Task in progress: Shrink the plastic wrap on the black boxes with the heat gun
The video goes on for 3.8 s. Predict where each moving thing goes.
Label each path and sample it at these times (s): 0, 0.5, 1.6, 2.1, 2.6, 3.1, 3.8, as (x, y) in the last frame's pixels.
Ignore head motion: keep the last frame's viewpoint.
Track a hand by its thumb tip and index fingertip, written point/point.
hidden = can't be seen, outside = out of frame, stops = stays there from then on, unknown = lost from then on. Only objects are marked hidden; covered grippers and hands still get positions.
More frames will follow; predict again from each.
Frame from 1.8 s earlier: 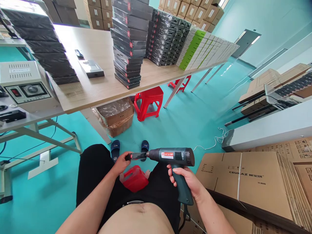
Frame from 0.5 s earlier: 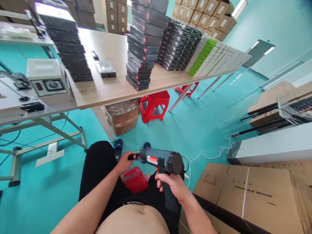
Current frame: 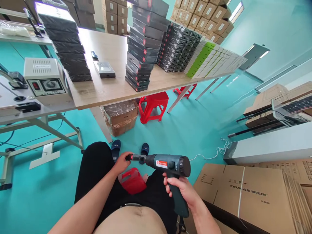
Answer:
heat gun: (173, 170) (163, 167) (166, 165) (165, 182) (164, 152) (162, 151) (164, 166)
black plastic-wrapped box: (137, 158) (132, 156) hidden (126, 157) (127, 159) (128, 160) (127, 154)
right hand: (168, 176)/(164, 174) (159, 177)/(155, 175) (161, 176)/(156, 172) (164, 198)/(158, 191) (162, 161)/(157, 159) (159, 162)/(155, 159) (157, 177)/(153, 173)

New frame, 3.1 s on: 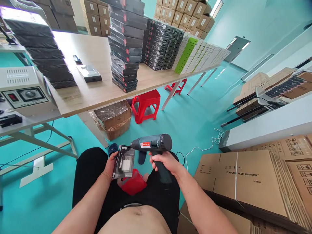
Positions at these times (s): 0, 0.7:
heat gun: (156, 149) (159, 163)
right hand: (153, 160)/(150, 158) (153, 174)/(149, 171)

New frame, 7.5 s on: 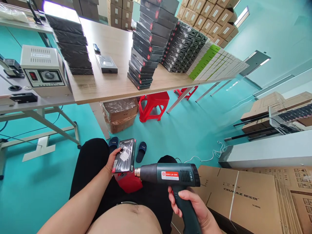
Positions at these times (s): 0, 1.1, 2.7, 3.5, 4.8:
heat gun: (175, 180) (161, 170) (159, 174) (159, 160) (162, 166)
black plastic-wrapped box: (124, 157) (128, 164) (123, 152) (128, 162) (127, 156)
left hand: (123, 149)/(128, 149) (130, 151)/(134, 157) (116, 146)/(125, 145) (127, 149)/(133, 153) (123, 148)/(131, 150)
right hand: (179, 193)/(169, 190) (159, 180)/(154, 179) (157, 184)/(152, 181) (157, 169)/(152, 168) (161, 177)/(157, 175)

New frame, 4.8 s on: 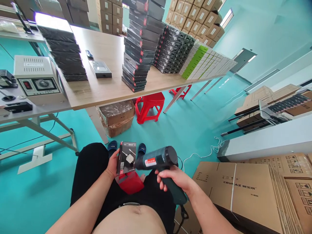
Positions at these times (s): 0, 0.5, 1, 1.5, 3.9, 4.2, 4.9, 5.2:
heat gun: (161, 164) (157, 174) (160, 175) (168, 158) (156, 150) (159, 167) (163, 164) (162, 164)
left hand: (122, 150)/(130, 152) (121, 150)/(129, 151) (116, 149)/(125, 147) (123, 151)/(131, 154) (124, 153)/(130, 154) (124, 152)/(130, 153) (120, 149)/(125, 150) (120, 149)/(124, 151)
right hand: (160, 174)/(157, 173) (157, 185)/(152, 183) (158, 186)/(153, 185) (169, 161)/(164, 161) (155, 161)/(151, 158) (160, 178)/(156, 176) (158, 172)/(154, 170) (157, 174)/(153, 172)

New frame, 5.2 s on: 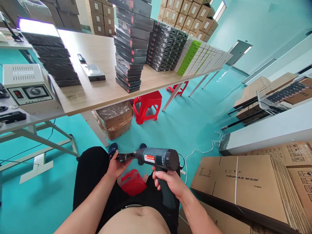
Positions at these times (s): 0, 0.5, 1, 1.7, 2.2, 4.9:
heat gun: (161, 164) (160, 165) (152, 167) (167, 163) (166, 172) (158, 155)
left hand: (119, 151)/(124, 153) (119, 152)/(124, 154) (119, 152)/(124, 153) (121, 156)/(124, 153) (120, 161)/(120, 157) unknown
right hand: (157, 175)/(152, 172) (156, 174)/(153, 172) (152, 175)/(147, 173) (165, 169)/(160, 167) (166, 181)/(160, 179) (157, 166)/(153, 165)

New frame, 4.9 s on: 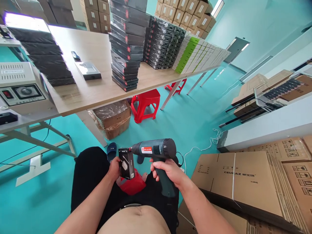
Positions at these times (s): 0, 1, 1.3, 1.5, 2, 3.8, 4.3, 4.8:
heat gun: (157, 154) (164, 179) (168, 167) (167, 155) (155, 153) (151, 152) (154, 152) (155, 169)
right hand: (156, 166)/(152, 165) (163, 192)/(157, 189) (168, 175)/(162, 173) (166, 159)/(161, 158) (155, 163)/(150, 161) (150, 158)/(146, 158) (153, 163)/(149, 162) (159, 182)/(154, 180)

